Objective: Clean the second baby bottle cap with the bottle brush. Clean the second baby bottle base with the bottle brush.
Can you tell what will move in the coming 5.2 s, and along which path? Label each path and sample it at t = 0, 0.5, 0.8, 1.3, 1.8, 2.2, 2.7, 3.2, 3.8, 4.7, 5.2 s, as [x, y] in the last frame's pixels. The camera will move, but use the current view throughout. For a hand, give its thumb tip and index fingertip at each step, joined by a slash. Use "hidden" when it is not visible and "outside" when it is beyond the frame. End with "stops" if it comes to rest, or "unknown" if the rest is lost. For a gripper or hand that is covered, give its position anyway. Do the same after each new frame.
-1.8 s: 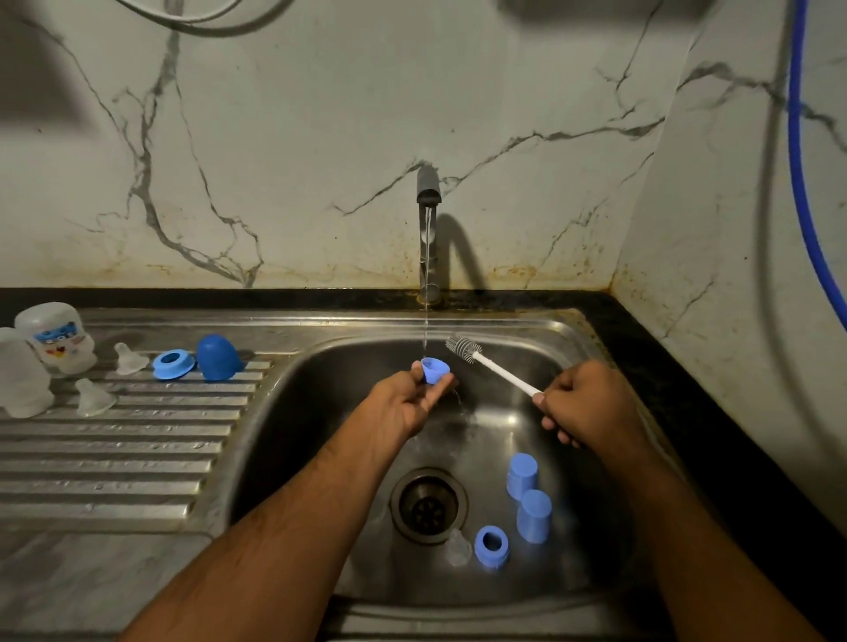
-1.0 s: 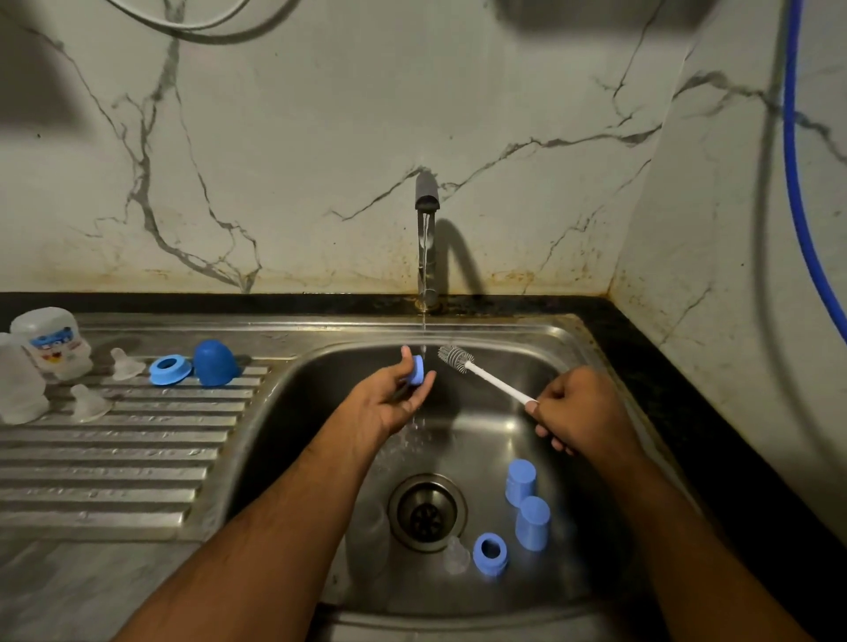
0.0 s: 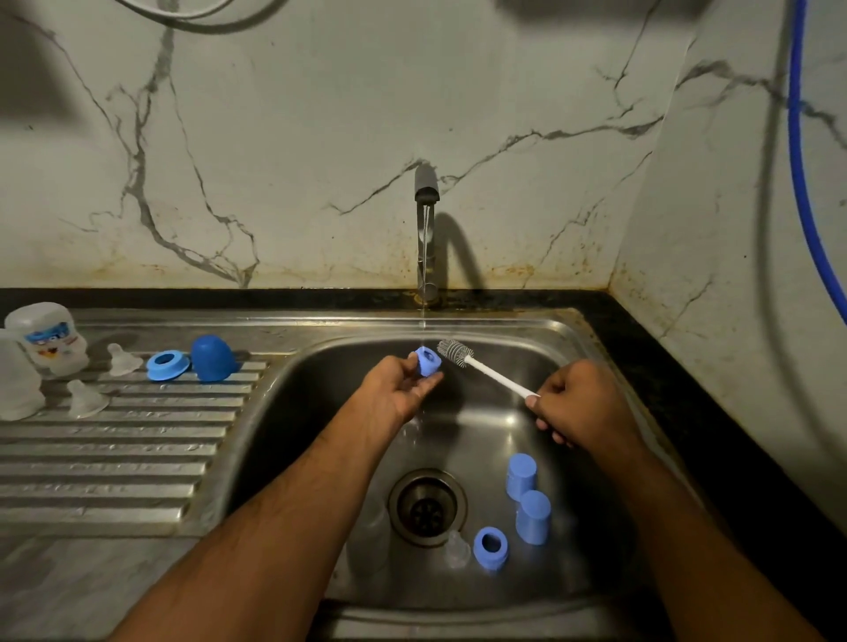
white bottle brush with grey bristles: [498, 376] [496, 376] [496, 377] [471, 399] [339, 395] [258, 393] [260, 391] [346, 386] [528, 388] [546, 392] [503, 373]
periwinkle bottle screw ring: [427, 360] [416, 366] [429, 363] [415, 360] [234, 367] [162, 390] [163, 389] [146, 396] stops
periwinkle bottle cap: [521, 475] [521, 475] [521, 475] [521, 475] [521, 475] [521, 475] [521, 475] [521, 475] [521, 475] [528, 469] [446, 386]
left hand: [415, 369]/[423, 365] [402, 386]/[413, 369] [419, 373]/[425, 358] [418, 365]/[405, 357] [232, 378]/[212, 363] [148, 394]/[128, 372] [136, 386]/[119, 363] [200, 376]/[184, 342] [439, 395]/[432, 368] [521, 485]/[531, 454] [450, 390]/[441, 365]
right hand: [529, 394]/[541, 418] [528, 396]/[543, 417] [528, 397]/[544, 420] [508, 418]/[525, 437] [379, 420]/[388, 434] [300, 418]/[307, 430] [298, 413]/[304, 423] [385, 412]/[390, 425] [570, 421]/[585, 441] [586, 418]/[599, 429] [541, 397]/[555, 414]

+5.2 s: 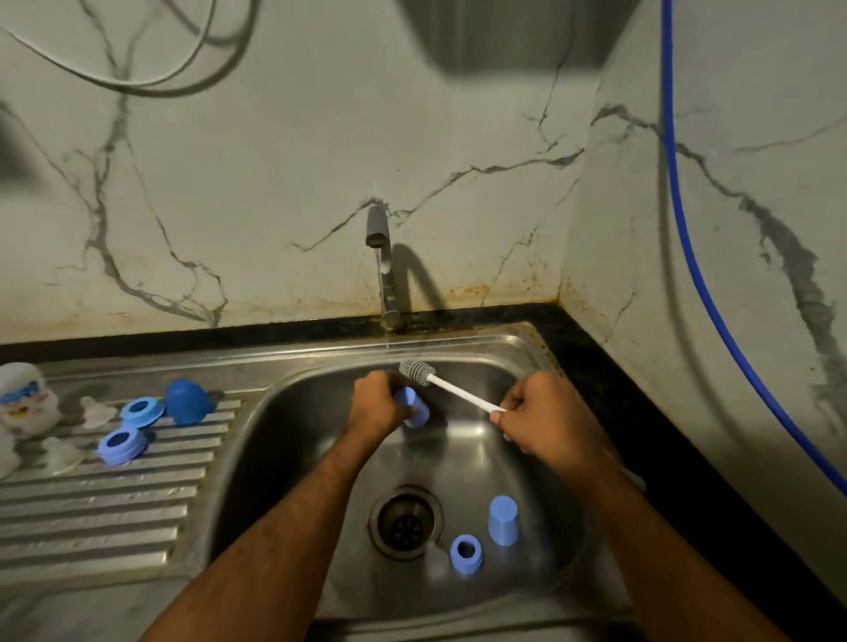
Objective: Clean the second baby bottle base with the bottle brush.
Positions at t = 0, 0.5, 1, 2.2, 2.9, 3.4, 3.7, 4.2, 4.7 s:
white bottle brush with grey bristles: [459, 392] [429, 393] [422, 410] [407, 400] [409, 413] [409, 410] [410, 412] [405, 413] [416, 410]
periwinkle bottle cap: [413, 406] [383, 392] [353, 389] stops
left hand: [418, 410]/[408, 386] [377, 389]/[367, 380] [347, 374]/[355, 376] [363, 367]/[366, 370] [356, 367]/[360, 368] [356, 383]/[364, 370] [359, 364]/[362, 369] [365, 371]/[363, 370] [357, 386]/[366, 376]
right hand: [495, 411]/[507, 425] [459, 410]/[473, 418] [468, 437]/[464, 424] [446, 410]/[455, 418] [452, 423]/[454, 442] [450, 423]/[453, 442] [454, 423]/[454, 441] [447, 425]/[447, 443] [459, 423]/[460, 443]

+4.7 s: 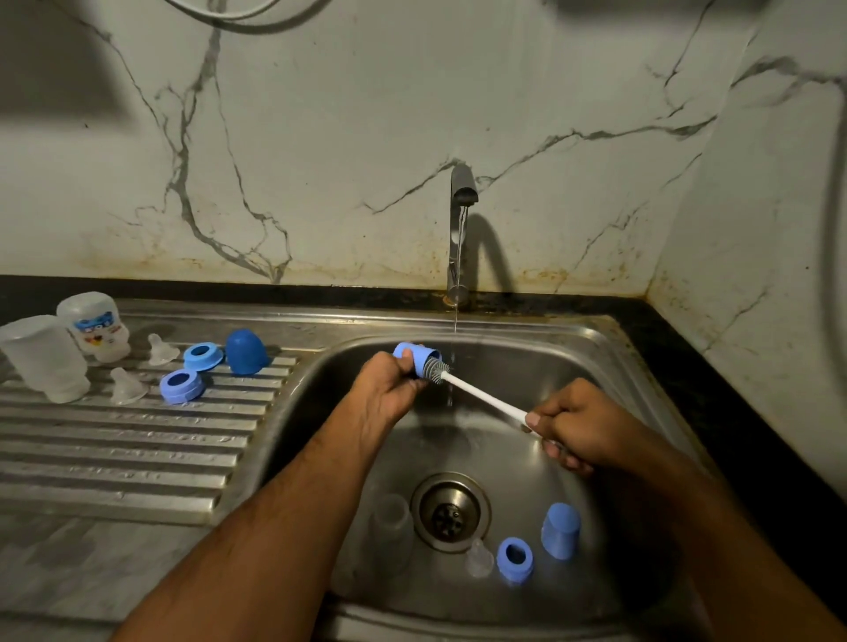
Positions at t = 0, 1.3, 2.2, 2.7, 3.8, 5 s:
white bottle brush with grey bristles: [480, 394] [478, 404] [505, 389] [474, 387] [473, 398] [471, 387]
periwinkle bottle cap: [417, 359] [414, 371] [407, 366] [437, 382] [405, 368] [423, 378]
left hand: [415, 361]/[424, 352] [406, 372]/[418, 356] [404, 356]/[401, 357] [432, 380]/[429, 376] [412, 374]/[407, 360] [424, 373]/[421, 363]
right hand: [528, 416]/[528, 439] [525, 423]/[524, 440] [555, 417]/[554, 439] [514, 413]/[517, 432] [521, 423]/[519, 441] [511, 414]/[518, 436]

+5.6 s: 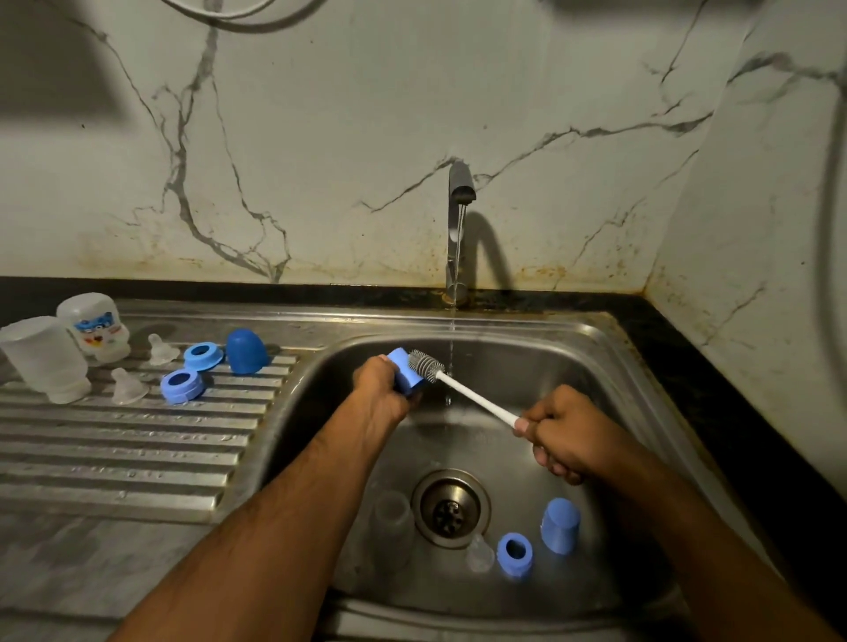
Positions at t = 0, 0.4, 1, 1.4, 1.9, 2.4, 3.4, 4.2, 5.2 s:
white bottle brush with grey bristles: [472, 396] [477, 392] [471, 379] [509, 392] [490, 389] [493, 387] [521, 391] stops
periwinkle bottle cap: [404, 371] [404, 363] [423, 366] [415, 384] [421, 383] [442, 389] [445, 383] [442, 386] [448, 360]
left hand: [406, 360]/[413, 358] [415, 362]/[410, 355] [418, 362]/[426, 357] [420, 382]/[421, 368] [421, 381]/[423, 367] [441, 387]/[440, 373] [441, 381]/[442, 381] [450, 400]/[447, 385] [463, 380]/[443, 355]
right hand: [520, 420]/[519, 440] [523, 416]/[525, 439] [512, 406]/[510, 425] [553, 410]/[563, 432] [535, 409]/[538, 424] [536, 407]/[549, 427] [556, 410]/[561, 427] stops

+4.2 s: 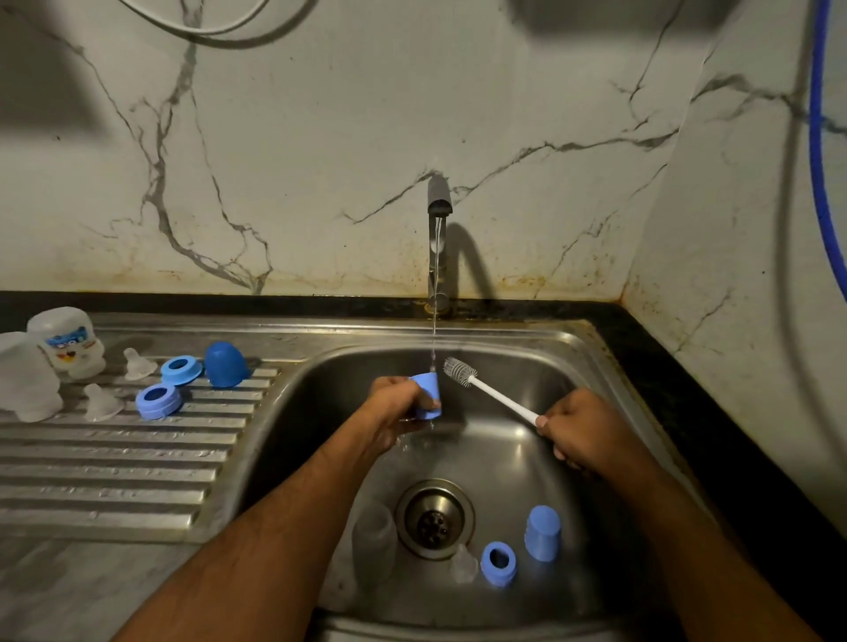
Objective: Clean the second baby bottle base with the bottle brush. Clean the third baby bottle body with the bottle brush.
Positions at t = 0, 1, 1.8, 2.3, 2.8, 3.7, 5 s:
white bottle brush with grey bristles: [502, 398] [503, 397] [501, 399] [484, 421] [395, 413] [322, 405] [448, 448]
periwinkle bottle cap: [425, 396] [430, 369] [423, 383] [416, 390] [298, 360] [204, 384] [202, 386]
small clear baby bottle body: [375, 543] [375, 543] [375, 543] [375, 543] [375, 543] [375, 543] [334, 535]
left hand: [433, 410]/[430, 395] [446, 389]/[426, 365] [439, 391]/[414, 377] [422, 385]/[395, 369] [304, 369]/[288, 328] [210, 389]/[195, 358] [375, 546]/[384, 482]
right hand: [538, 419]/[541, 434] [537, 418]/[542, 434] [537, 420]/[542, 438] [527, 437]/[538, 438] [439, 431]/[450, 444] [364, 423]/[370, 437] [502, 474]/[515, 499]

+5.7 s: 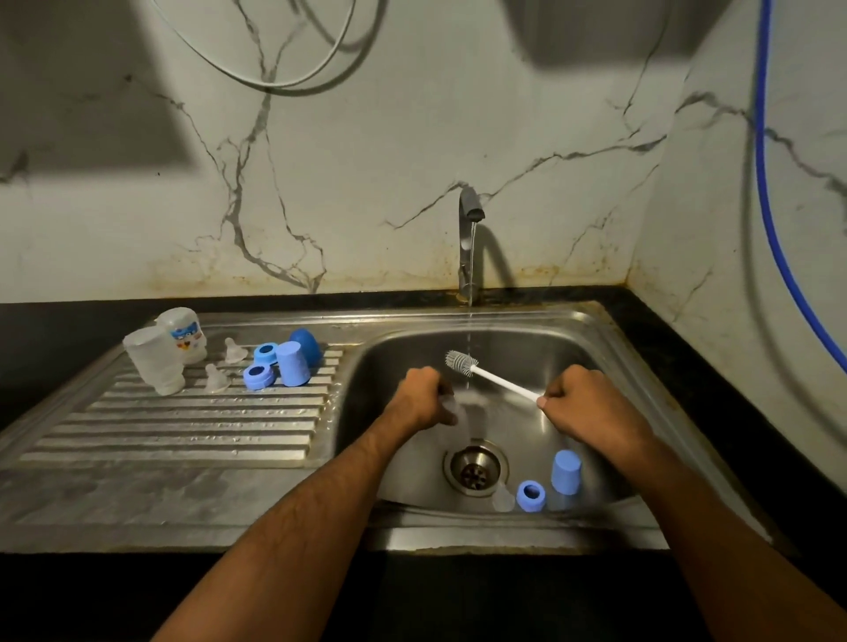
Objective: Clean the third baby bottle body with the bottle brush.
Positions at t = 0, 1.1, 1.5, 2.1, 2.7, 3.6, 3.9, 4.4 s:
white bottle brush with grey bristles: [503, 383] [516, 353] [515, 354] [519, 369] [496, 359] [494, 355] [488, 361] [482, 369]
small clear baby bottle body: [447, 417] [462, 371] [449, 360] [432, 353] [447, 347] [446, 344] [440, 345] [440, 349]
left hand: [456, 421]/[447, 394] [457, 384]/[465, 381] [465, 349]/[465, 355] [423, 337]/[423, 344] [453, 329]/[437, 341] stops
right hand: [542, 396]/[552, 414] [552, 374]/[553, 388] [555, 375]/[552, 387] [563, 393]/[564, 398] [524, 372]/[530, 381] [525, 368]/[531, 373] [519, 371]/[524, 381] [515, 384]/[519, 399]

